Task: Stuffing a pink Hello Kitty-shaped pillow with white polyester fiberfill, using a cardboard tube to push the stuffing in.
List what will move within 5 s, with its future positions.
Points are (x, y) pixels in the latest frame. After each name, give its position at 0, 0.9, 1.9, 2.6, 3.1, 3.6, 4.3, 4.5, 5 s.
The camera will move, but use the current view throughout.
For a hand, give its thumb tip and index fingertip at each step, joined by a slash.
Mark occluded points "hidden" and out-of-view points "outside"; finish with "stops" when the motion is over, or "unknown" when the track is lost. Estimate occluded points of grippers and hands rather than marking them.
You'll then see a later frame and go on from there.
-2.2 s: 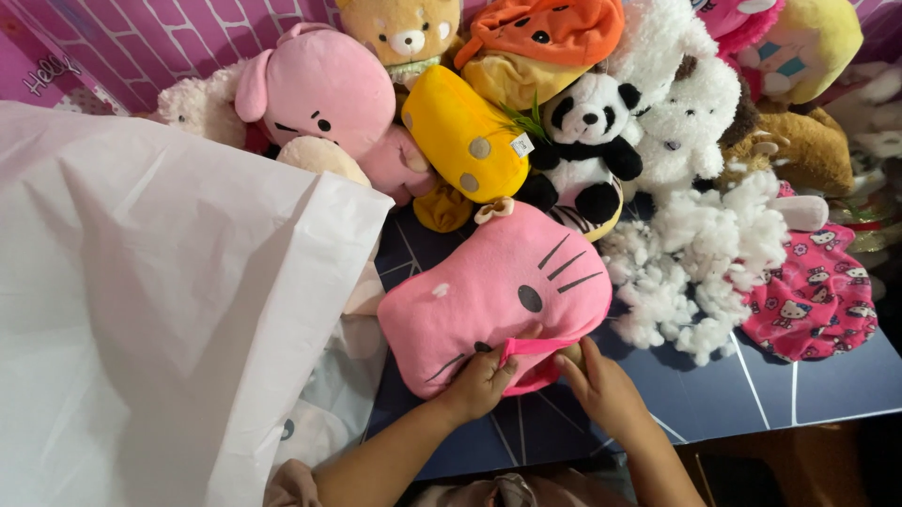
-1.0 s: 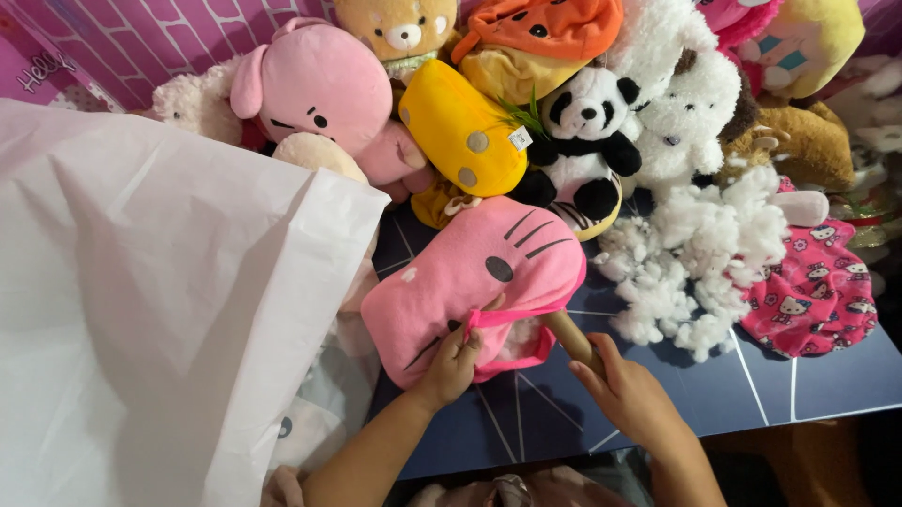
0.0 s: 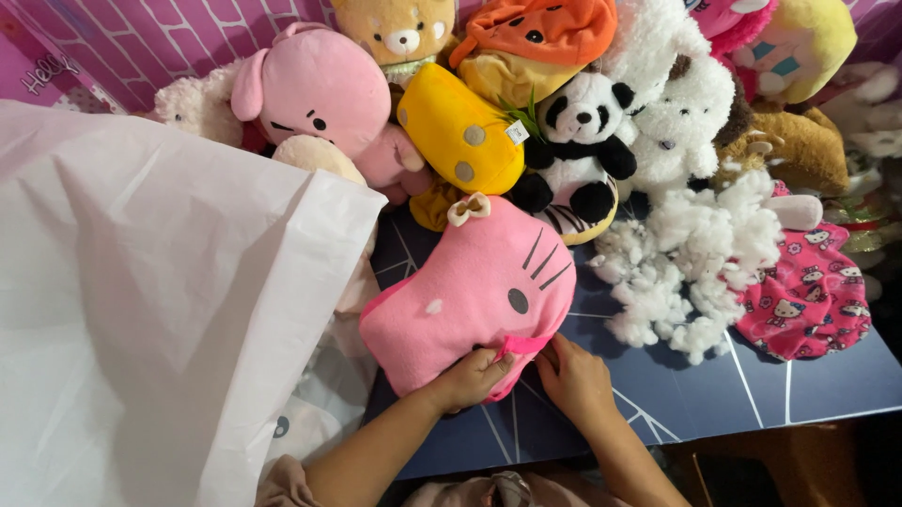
brown cardboard tube: (547, 352) (531, 368) (561, 368) (514, 364) (542, 360) (510, 369) (546, 371) (525, 365) (527, 364)
left hand: (515, 355)/(494, 377) (483, 340)/(467, 364) (468, 328)/(455, 354) (460, 322)/(468, 341) (464, 331)/(444, 358) (489, 354)/(456, 374) (480, 343)/(455, 367) (485, 345)/(456, 368) (440, 313)/(435, 344)
right hand: (540, 357)/(549, 351) (543, 386)/(534, 352) (590, 397)/(580, 358) (517, 382)/(517, 345) (551, 385)/(552, 346) (510, 366)/(521, 370) (562, 392)/(553, 352) (532, 382)/(529, 347) (551, 393)/(545, 351)

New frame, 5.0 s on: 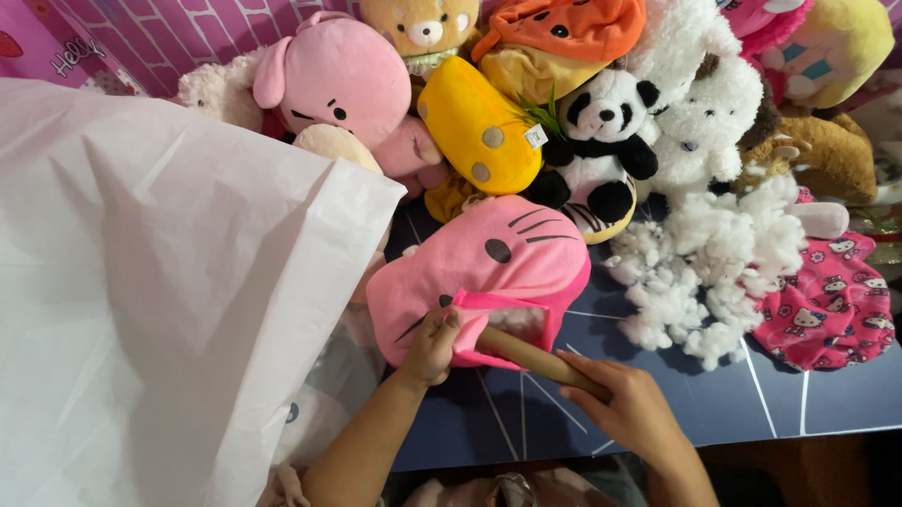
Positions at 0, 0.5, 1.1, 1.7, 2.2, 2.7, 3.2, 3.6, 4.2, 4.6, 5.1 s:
brown cardboard tube: (543, 363) (606, 378) (548, 332) (652, 298) (629, 330) (617, 340) stops
left hand: (456, 308)/(449, 338) (492, 328)/(469, 352) (491, 323)/(483, 349) (514, 349)/(501, 360) (493, 392)/(533, 328) (497, 386)/(508, 377) (494, 386)/(527, 324) (475, 378)/(512, 326) (463, 289)/(413, 204) (459, 271)/(428, 254) (451, 264)/(416, 242)
right hand: (564, 393)/(560, 351) (622, 418)/(628, 375) (537, 346)/(550, 310) (669, 348)/(679, 316) (627, 347)/(635, 309) (456, 298)/(434, 273) (533, 251)/(520, 241) (590, 278)/(586, 235) (558, 240)/(543, 232) (546, 228)/(535, 224) (549, 237)/(545, 236)

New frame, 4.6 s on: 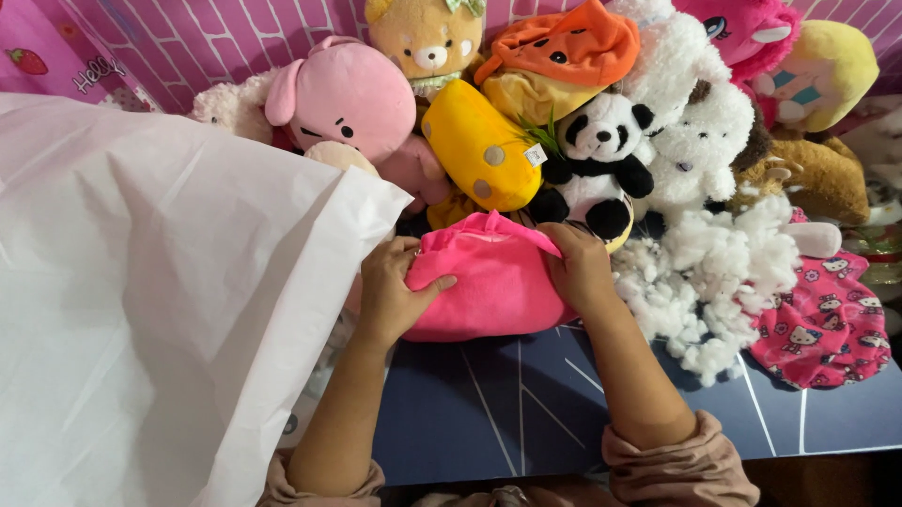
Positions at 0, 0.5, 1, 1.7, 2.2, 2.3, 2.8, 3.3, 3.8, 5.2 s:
pink Hello Kitty pillow: (486, 279) (484, 279) (485, 277) (492, 283) (481, 278) (481, 279) (478, 279) (488, 329) (485, 316) (488, 311)
left hand: (461, 280)/(431, 264) (453, 274)/(419, 253) (426, 268)/(418, 267) (429, 277)/(430, 274) (433, 234)/(420, 240) (426, 221)/(404, 209) (446, 235)/(426, 246) (470, 389)/(460, 325) (432, 394)/(457, 387) (483, 336)/(473, 285)
right hand: (546, 240)/(535, 235) (549, 248)/(545, 247) (546, 250)/(556, 254) (565, 248)/(562, 246) (519, 239)/(529, 234) (501, 255)/(522, 237) (522, 242)/(533, 232) (501, 412)/(515, 341) (511, 364)/(485, 356) (510, 361)/(502, 353)

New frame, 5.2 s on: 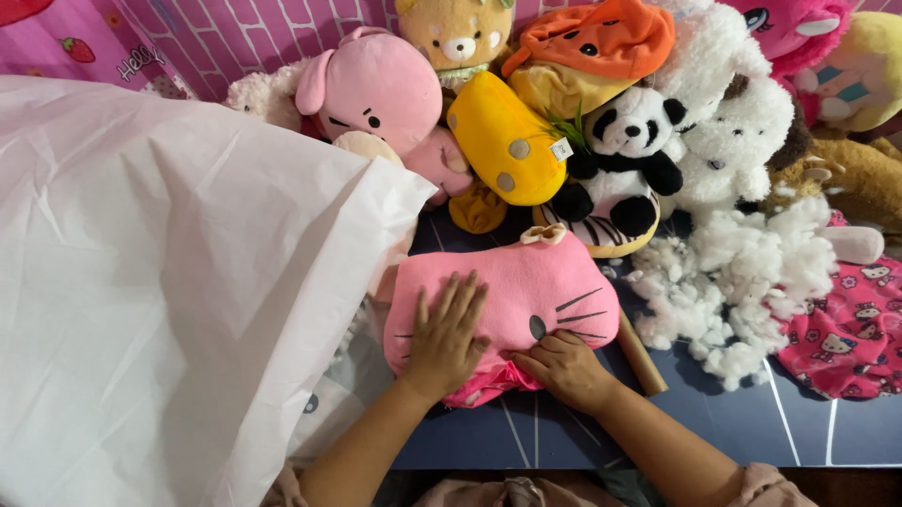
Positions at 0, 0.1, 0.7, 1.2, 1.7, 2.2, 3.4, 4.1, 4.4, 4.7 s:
pink Hello Kitty pillow: (500, 313) (500, 314) (501, 318) (497, 319) (502, 318) (503, 317) (470, 333) (462, 335) stops
left hand: (495, 338)/(487, 286) (466, 316)/(431, 266) (443, 318)/(409, 296) (447, 310)/(459, 273) (515, 305)/(508, 286) (546, 285)/(530, 257) (521, 333)/(514, 290) (497, 338)/(517, 334) (484, 335)/(502, 329) (499, 339)/(501, 328)
right hand: (521, 364)/(513, 355) (520, 365)/(512, 356) (519, 366)/(514, 360) (519, 364)/(501, 356) (520, 365)/(503, 355) (518, 368)/(502, 360) (533, 318)/(533, 293) (546, 317)/(553, 284) (552, 321)/(562, 294) (550, 315)/(563, 297)

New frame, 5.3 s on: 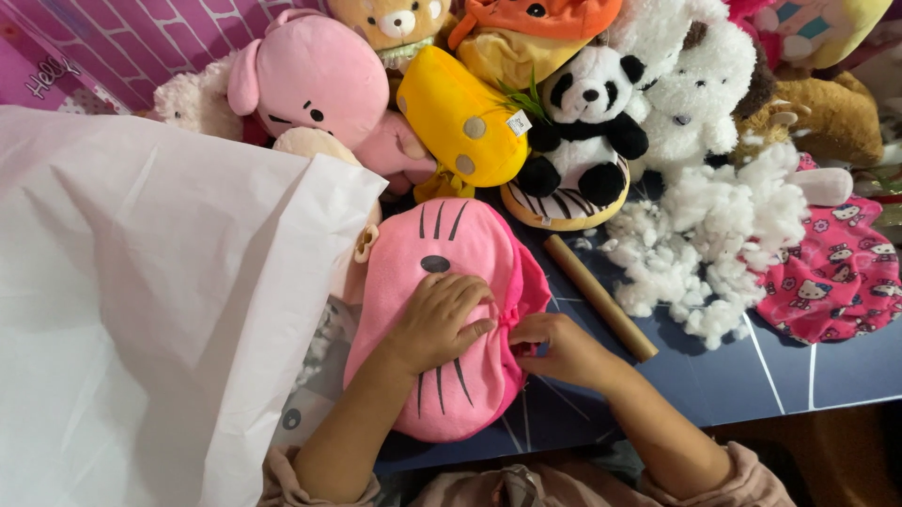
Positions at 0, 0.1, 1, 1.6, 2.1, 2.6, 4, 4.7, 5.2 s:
white fiberfill clump: hidden hidden hidden hidden hidden (660, 285) (652, 279) (546, 308) hidden
left hand: (500, 326)/(490, 301) (505, 342)/(496, 299) (484, 324)/(525, 298) (507, 350)/(508, 307) (497, 335)/(507, 306) (503, 331)/(506, 295) (495, 326)/(507, 309) (498, 324)/(505, 308) (501, 315)/(502, 299)
right hand: (512, 366)/(498, 346) (505, 358)/(495, 341) (491, 355)/(491, 345) (504, 384)/(510, 388) (504, 442)/(483, 419) (504, 391)/(503, 386) (631, 282)/(619, 267) (554, 296)/(555, 286) (513, 399)/(493, 378)

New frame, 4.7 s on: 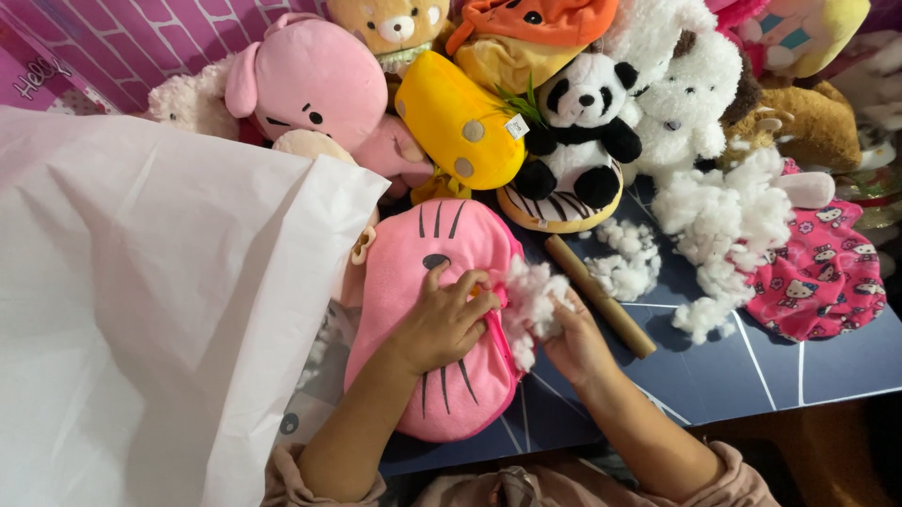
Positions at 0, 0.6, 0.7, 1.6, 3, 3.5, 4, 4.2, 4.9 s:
white fiberfill clump: (624, 259) (624, 259) (624, 259) (624, 259) (624, 259) (624, 259) (611, 253) (587, 266) hidden
left hand: (489, 322)/(495, 306) (491, 313)/(493, 297) (484, 311)/(496, 303) (482, 297)/(481, 285) (485, 307)/(490, 295) (489, 319)/(495, 294) (484, 307)/(487, 296) (476, 304)/(480, 293) (495, 317)/(487, 286)
right hand: (543, 295)/(545, 284) (504, 397)/(485, 377) (475, 419)/(500, 405) (487, 377)/(474, 340) (455, 403)/(469, 397) (615, 297)/(603, 238) (624, 261)/(617, 246) (604, 269)/(600, 240) (496, 354)/(466, 299)

